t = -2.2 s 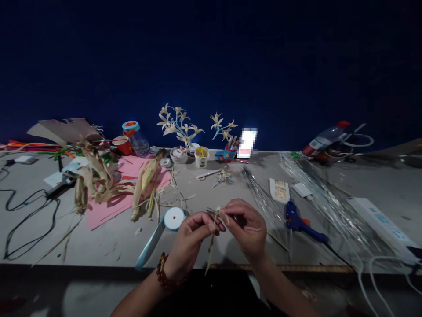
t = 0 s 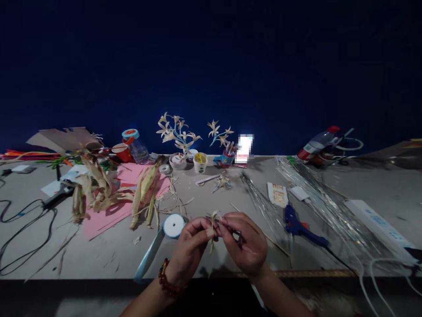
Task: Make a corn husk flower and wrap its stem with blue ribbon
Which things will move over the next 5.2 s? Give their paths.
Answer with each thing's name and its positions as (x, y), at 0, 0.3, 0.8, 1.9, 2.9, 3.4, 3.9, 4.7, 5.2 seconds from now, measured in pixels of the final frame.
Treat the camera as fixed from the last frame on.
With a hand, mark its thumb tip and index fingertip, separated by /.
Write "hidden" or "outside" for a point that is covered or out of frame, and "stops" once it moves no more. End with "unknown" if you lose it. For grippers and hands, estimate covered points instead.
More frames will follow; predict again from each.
corn husk flower on thin stem: (213, 228) (217, 226) (216, 227) (217, 227) (204, 223) (186, 214) (183, 212) (185, 212) (189, 216)
left hand: (214, 230)/(212, 232) (212, 229)/(217, 228) (212, 228)/(218, 229) (212, 231)/(217, 233) (204, 225)/(201, 229) (186, 216)/(184, 222) (184, 215)/(182, 222) (186, 217)/(184, 223) (189, 215)/(188, 219)
right hand: (224, 226)/(218, 222) (224, 227)/(223, 227) (222, 228)/(220, 228) (219, 228)/(219, 227) (204, 231)/(204, 234) (210, 189)/(206, 187) (201, 184)/(200, 186) (198, 186)/(196, 187) (203, 191)/(206, 193)

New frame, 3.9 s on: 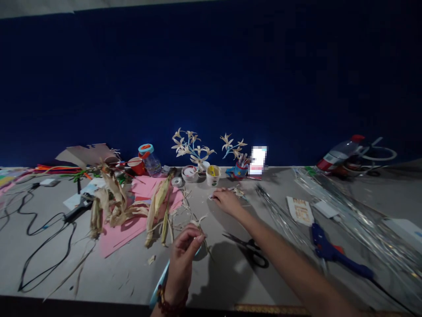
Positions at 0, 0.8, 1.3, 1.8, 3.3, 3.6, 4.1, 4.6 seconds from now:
corn husk flower on thin stem: (201, 231) (203, 231) (208, 236) (221, 233) (198, 230) (198, 231) (225, 238) (228, 244)
small corn husk petal: hidden hidden (215, 215) (219, 208) (210, 194) (207, 202) (234, 237) (236, 241)
left hand: (202, 235)/(200, 243) (204, 237)/(203, 243) (208, 235)/(206, 239) (222, 230)/(220, 233) (198, 232)/(198, 236) (198, 229)/(196, 232) (227, 239)/(224, 242) (231, 243)/(226, 242)
right hand: (215, 198)/(213, 200) (212, 200)/(210, 201) (220, 207)/(223, 210) (223, 208)/(225, 210) (209, 192)/(210, 187) (211, 195)/(211, 199) (241, 232)/(237, 232) (289, 243)/(281, 232)

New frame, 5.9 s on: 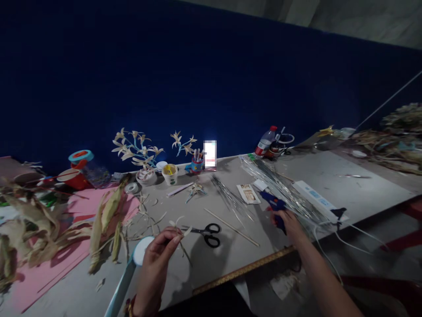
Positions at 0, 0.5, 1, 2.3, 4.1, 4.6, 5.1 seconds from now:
corn husk flower on thin stem: (179, 236) (177, 235) (174, 238) (172, 240) (172, 239) (178, 243) (180, 248)
small corn husk petal: (187, 232) (184, 233) (179, 233) (176, 236) (180, 232) (181, 245) (190, 249)
blue hot glue gun: (276, 205) (236, 252) hidden (208, 256) (260, 210) (258, 216) (258, 216)
left hand: (179, 237)/(177, 239) (178, 235)/(176, 240) (175, 237)/(174, 244) (173, 238)/(173, 247) (173, 235)/(171, 241) (178, 242)/(176, 247) (181, 246)/(179, 250)
right hand: (274, 208)/(271, 212) (227, 256)/(225, 238) unknown

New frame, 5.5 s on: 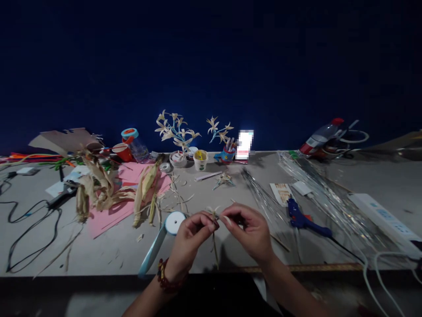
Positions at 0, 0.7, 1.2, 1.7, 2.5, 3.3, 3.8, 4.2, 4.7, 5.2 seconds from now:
corn husk flower on thin stem: (214, 225) (215, 225) (215, 225) (218, 226) (220, 228) (212, 221) (209, 219) (209, 216) (207, 214) (204, 215)
left hand: (215, 225)/(212, 229) (218, 225)/(214, 229) (217, 226)/(214, 230) (217, 227)/(218, 234) (217, 230)/(218, 237) (211, 222)/(208, 228) (209, 220)/(207, 226) (210, 222)/(208, 225) (208, 218)/(207, 222) (205, 216)/(205, 220)
right hand: (222, 216)/(221, 219) (222, 215)/(218, 216) (221, 215)/(220, 209) (224, 227)/(224, 226) (224, 226)/(225, 228) (217, 229)/(217, 227) (213, 225)/(211, 230) (212, 228)/(213, 231) (214, 225)/(207, 223) (212, 225)/(207, 226)

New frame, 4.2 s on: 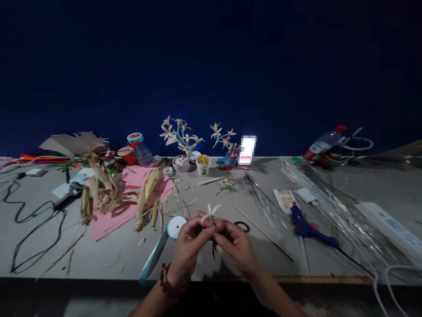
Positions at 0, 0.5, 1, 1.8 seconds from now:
corn husk flower on thin stem: (212, 222) (210, 220) (207, 220) (128, 199)
left hand: (213, 228)/(211, 231) (211, 223)/(210, 227) (208, 221)/(208, 225) (127, 199)/(122, 197)
right hand: (215, 234)/(216, 237) (217, 231)/(210, 229) (215, 230)/(210, 232) (224, 224)/(226, 231)

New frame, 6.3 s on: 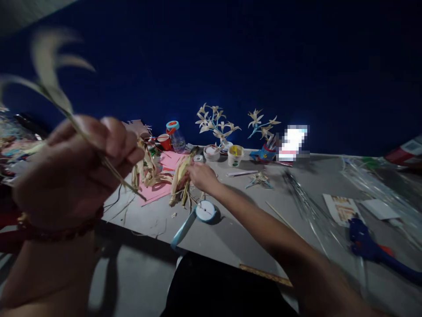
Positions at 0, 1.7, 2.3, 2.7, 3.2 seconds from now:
corn husk flower on thin stem: (69, 114) (154, 209) (226, 218) (215, 209) (218, 210)
left hand: (112, 151)/(108, 162) (167, 212)/(166, 212) (226, 225)/(223, 227) (215, 211)/(212, 213) (219, 214)/(216, 215)
right hand: (189, 176)/(186, 176) (196, 185)/(193, 187) (230, 208)/(222, 214) (232, 177)/(230, 175) (227, 180)/(227, 174)

